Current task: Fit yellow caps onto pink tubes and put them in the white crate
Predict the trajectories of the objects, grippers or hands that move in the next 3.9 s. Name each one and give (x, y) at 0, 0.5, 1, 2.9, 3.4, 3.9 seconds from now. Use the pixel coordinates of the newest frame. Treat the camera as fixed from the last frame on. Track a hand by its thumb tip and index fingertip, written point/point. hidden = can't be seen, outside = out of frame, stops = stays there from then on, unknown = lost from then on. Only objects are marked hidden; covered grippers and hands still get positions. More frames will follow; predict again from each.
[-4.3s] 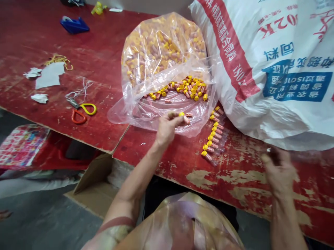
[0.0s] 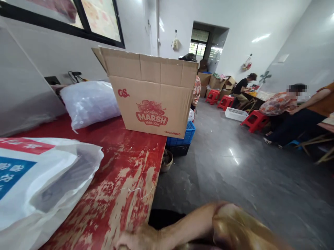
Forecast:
clear plastic cap: hidden hidden hidden hidden (182, 143) (171, 168)

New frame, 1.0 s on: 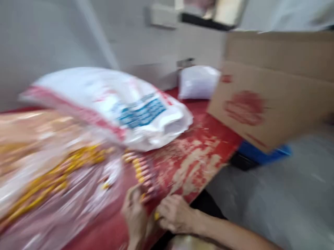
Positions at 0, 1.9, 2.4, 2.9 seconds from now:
clear plastic cap: hidden hidden (271, 151) (244, 165)

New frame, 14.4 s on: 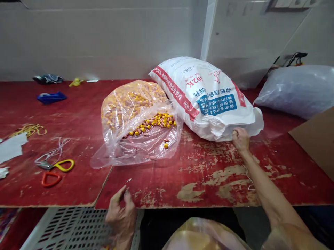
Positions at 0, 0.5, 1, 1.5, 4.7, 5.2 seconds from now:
left hand: (129, 190)/(126, 186) (139, 142)/(142, 141) (136, 135)/(136, 136) (180, 162)/(179, 159) (132, 153)/(135, 150) (134, 138)/(136, 137)

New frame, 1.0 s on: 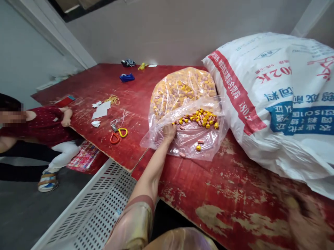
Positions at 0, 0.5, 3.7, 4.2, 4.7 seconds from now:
left hand: (173, 124)/(172, 125) (213, 180)/(212, 174) (165, 143)/(168, 140) (171, 128)/(173, 127) (194, 173)/(192, 169)
right hand: (281, 192)/(278, 182) (233, 188)/(231, 179) unknown

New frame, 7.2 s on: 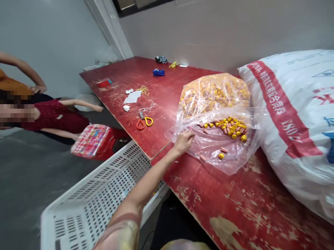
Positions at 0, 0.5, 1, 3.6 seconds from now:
clear plastic cap: hidden (281, 200) (243, 203) hidden
left hand: (191, 137)/(195, 137) (206, 131)/(206, 132) (237, 207)/(239, 183) (216, 152)/(214, 149)

